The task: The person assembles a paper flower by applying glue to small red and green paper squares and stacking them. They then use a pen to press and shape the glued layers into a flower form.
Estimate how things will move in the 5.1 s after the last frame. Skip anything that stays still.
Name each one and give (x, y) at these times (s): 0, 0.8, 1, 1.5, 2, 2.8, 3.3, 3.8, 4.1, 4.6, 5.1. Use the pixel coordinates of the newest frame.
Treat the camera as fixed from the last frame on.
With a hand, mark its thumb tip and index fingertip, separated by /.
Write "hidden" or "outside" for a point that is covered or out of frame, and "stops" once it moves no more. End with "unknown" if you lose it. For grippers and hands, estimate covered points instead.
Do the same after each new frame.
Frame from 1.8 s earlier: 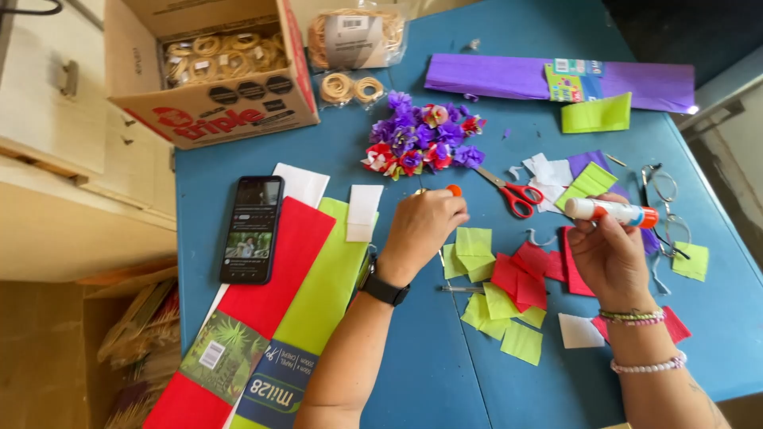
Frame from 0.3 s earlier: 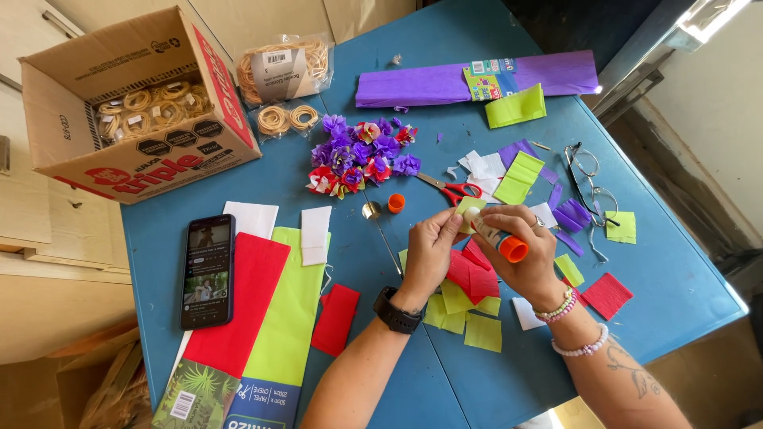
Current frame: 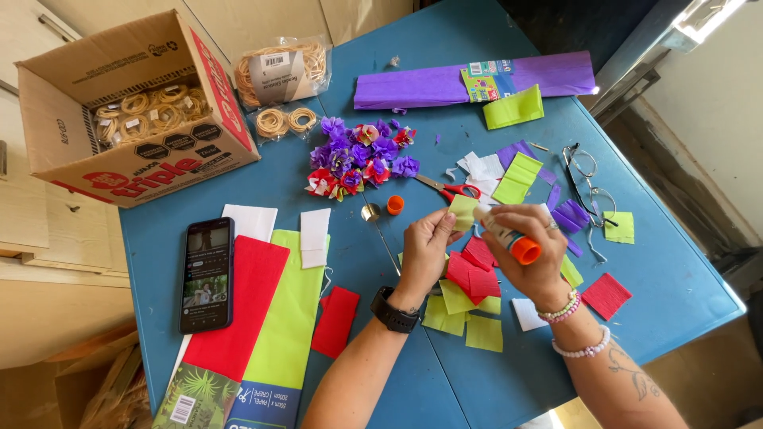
white glue stick with orange base: (508, 236) (492, 239) (500, 234) (556, 208) (531, 212) (569, 205) (516, 241) (475, 194) (459, 194) (450, 202) (446, 207)
green paper square: (463, 212) (463, 212) (460, 213) (453, 216) (431, 221) (428, 226) (428, 226) (428, 226) (428, 226) (428, 226) hidden
red paper square: hidden hidden hidden hidden (469, 274) (473, 272) (471, 255) (443, 216) (438, 216) (435, 221) (433, 225)
left hand: (452, 211)/(464, 206) (456, 214)/(468, 207) (453, 213)/(465, 207) (442, 216)/(448, 211) (429, 230)/(425, 202) (453, 279)/(452, 271) (462, 251)/(468, 230) (447, 213)/(444, 185) (432, 213)/(428, 210) (424, 213)/(419, 200) (426, 211)/(428, 206)
right hand: (483, 234)/(494, 217) (471, 237)/(474, 223) (479, 231)/(484, 216) (534, 202)/(544, 190) (510, 222)/(512, 214) (544, 203)/(547, 199) (481, 263)/(478, 235) (453, 212)/(450, 200) (450, 215)/(447, 199) (447, 222)/(446, 200) (446, 225)/(444, 200)

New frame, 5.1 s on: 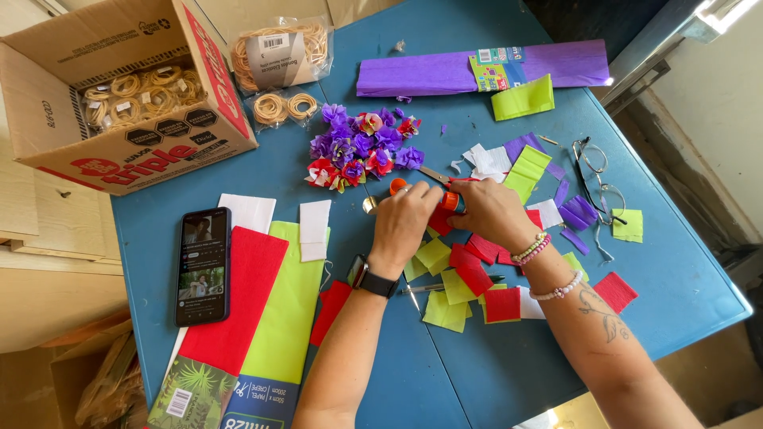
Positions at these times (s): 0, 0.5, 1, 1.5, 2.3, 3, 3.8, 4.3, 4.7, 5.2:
white glue stick with orange base: (452, 203) (455, 198) (459, 184) (448, 204) (446, 204) (443, 202) (518, 155) (528, 156) (513, 171) (479, 206)
red paper square: (440, 222) (447, 222) (423, 225) stops
left hand: (431, 206)/(434, 201) (445, 250)/(444, 220) (444, 254)/(448, 227) (442, 260)/(445, 234) (444, 261)/(446, 235) (446, 263)/(447, 236) (440, 243)/(445, 222) (428, 234)/(437, 219) (438, 256)/(425, 261) (434, 253)/(428, 254)
right hand: (452, 221)/(449, 195) (448, 221)/(456, 195) (437, 200)/(442, 195) (430, 218)/(432, 208) (430, 216)/(430, 207) (430, 215)/(430, 205) (493, 151)/(496, 140) (506, 149)/(509, 144) (484, 185)/(480, 179) (459, 232)/(457, 222)

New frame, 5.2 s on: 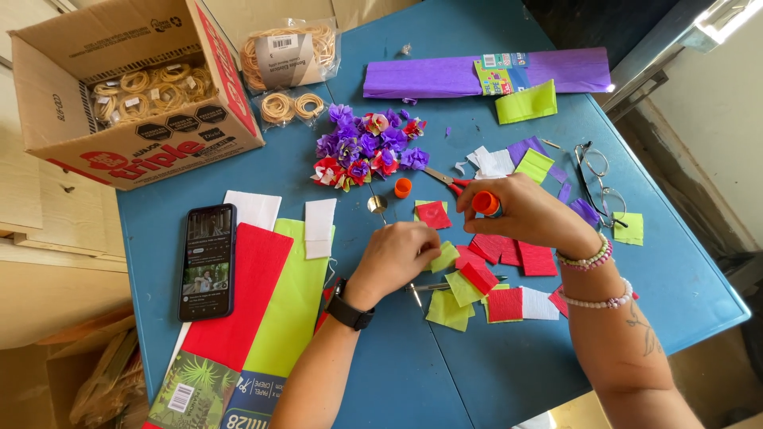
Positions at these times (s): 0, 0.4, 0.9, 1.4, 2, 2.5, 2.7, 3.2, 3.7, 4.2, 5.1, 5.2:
white glue stick with orange base: (485, 204) (482, 202) (475, 197) (476, 188) (458, 198) (451, 200) (450, 200) (451, 200) (493, 173) (444, 193) (441, 194) (439, 198)
green paper square: (442, 256) (447, 233) (444, 206) (442, 196) (437, 215) stops
left hand: (439, 252)/(433, 253) (442, 227)/(435, 234) (433, 209)/(428, 215) (430, 199)/(428, 194) (429, 200)/(431, 195) (429, 201)/(426, 189) (428, 203)/(426, 188) (436, 229)/(433, 219) (439, 249)/(444, 214) (437, 254)/(442, 226) stops
right hand: (465, 230)/(463, 220) (458, 230)/(454, 209) (449, 215)/(446, 197) (452, 204)/(449, 188) (447, 218)/(447, 190) (444, 218)/(445, 189) (443, 218)/(444, 189) (443, 219)/(447, 190) (472, 180)/(472, 172) (427, 205)/(431, 192) (428, 208)/(430, 190) (424, 212)/(425, 194)

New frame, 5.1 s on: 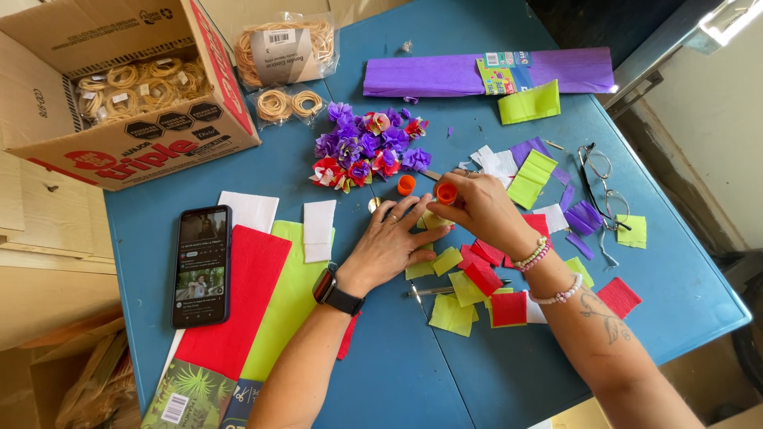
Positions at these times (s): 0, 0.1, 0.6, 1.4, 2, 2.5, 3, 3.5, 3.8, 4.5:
white glue stick with orange base: (445, 197) (443, 201) (445, 200) (607, 146) (547, 184) (486, 178) (457, 194) (452, 199) (452, 196) (446, 194)
red paper square: (482, 275) (482, 275) (482, 275) (482, 275) (495, 239) (450, 198) (441, 214) (441, 215) (448, 218) (439, 218)
left hand: (440, 259)/(447, 232) (441, 259)/(447, 233) (440, 259)/(447, 234) (453, 249)/(454, 225) (485, 228)/(490, 217) (441, 198)/(429, 191) (429, 214)/(418, 198) (431, 219)/(426, 202) (436, 219)/(442, 217) (441, 252)/(443, 231)
right hand: (431, 211)/(434, 192) (427, 214)/(428, 196) (430, 214)/(432, 194) (622, 127)/(615, 123) (511, 202)/(496, 183) (459, 191)/(458, 174) (447, 210)/(445, 187) (448, 209)/(443, 187) (451, 207)/(446, 188) (434, 203)/(435, 191)

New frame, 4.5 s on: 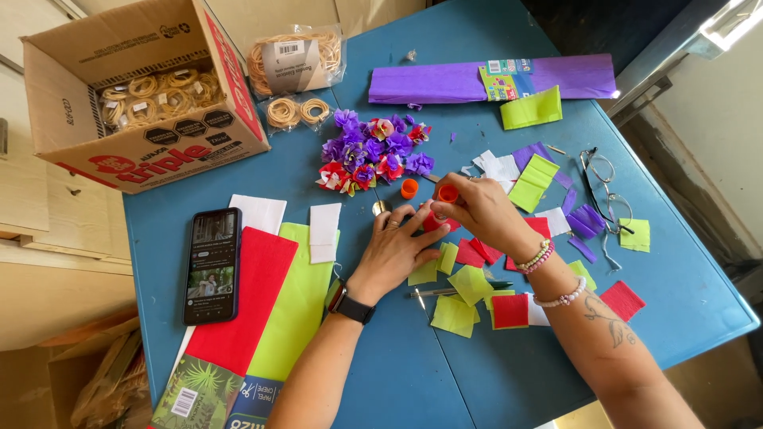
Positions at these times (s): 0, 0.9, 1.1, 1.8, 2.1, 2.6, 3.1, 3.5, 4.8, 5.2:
white glue stick with orange base: (446, 197) (447, 199) (445, 201) (445, 200) (444, 204) (578, 144) (619, 153) (566, 167) (506, 209) (515, 204)
red paper square: (486, 250) (486, 250) (486, 250) (486, 250) (486, 250) (486, 250) (497, 248) (498, 236) stops
left hand: (442, 253)/(444, 233) (446, 258)/(449, 236) (445, 258)/(448, 236) (445, 259)/(447, 237) (446, 260)/(447, 238) (443, 251)/(452, 232) (482, 245)/(480, 249) (494, 225)/(496, 228) (429, 228)/(436, 217) (455, 262)/(456, 231)
right hand: (434, 205)/(435, 194) (434, 208)/(433, 193) (433, 212)/(432, 197) (434, 212)/(434, 197) (432, 215)/(432, 202) (604, 121)/(590, 123) (582, 138)/(603, 134) (516, 182)/(518, 163) (501, 231)/(496, 216) (496, 230)/(493, 209)

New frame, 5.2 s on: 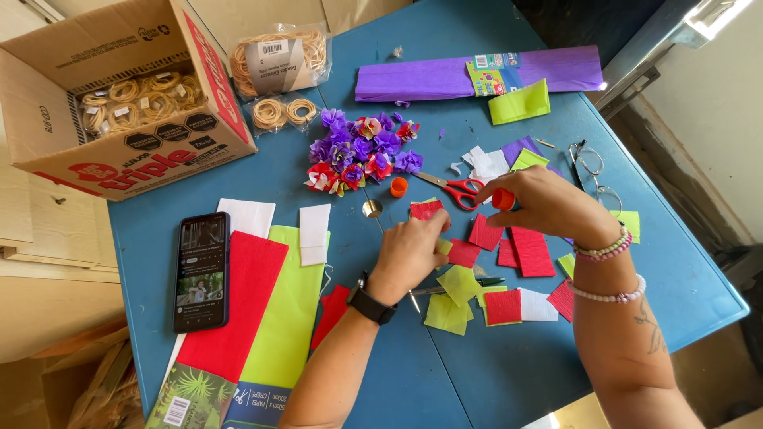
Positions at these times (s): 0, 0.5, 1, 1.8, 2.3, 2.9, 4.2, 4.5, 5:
white glue stick with orange base: (503, 200) (458, 189) (453, 186) (447, 191) (445, 194) (463, 172) (436, 203) stops
green paper square: (442, 248) (428, 201) (434, 210) (432, 216) (432, 217) (433, 218) hidden hidden hidden
left hand: (446, 260)/(446, 229) (429, 209)/(424, 179) (421, 204)/(416, 174) (416, 211)/(412, 203) (414, 206)/(417, 202) (438, 262)/(440, 227) (444, 273)/(444, 236) stops
right hand: (485, 227)/(482, 205) (434, 216)/(427, 189) (441, 210)/(440, 198) (436, 213)/(435, 189) (437, 218)/(437, 185) (445, 181)/(445, 179) (423, 216)/(419, 197) stops

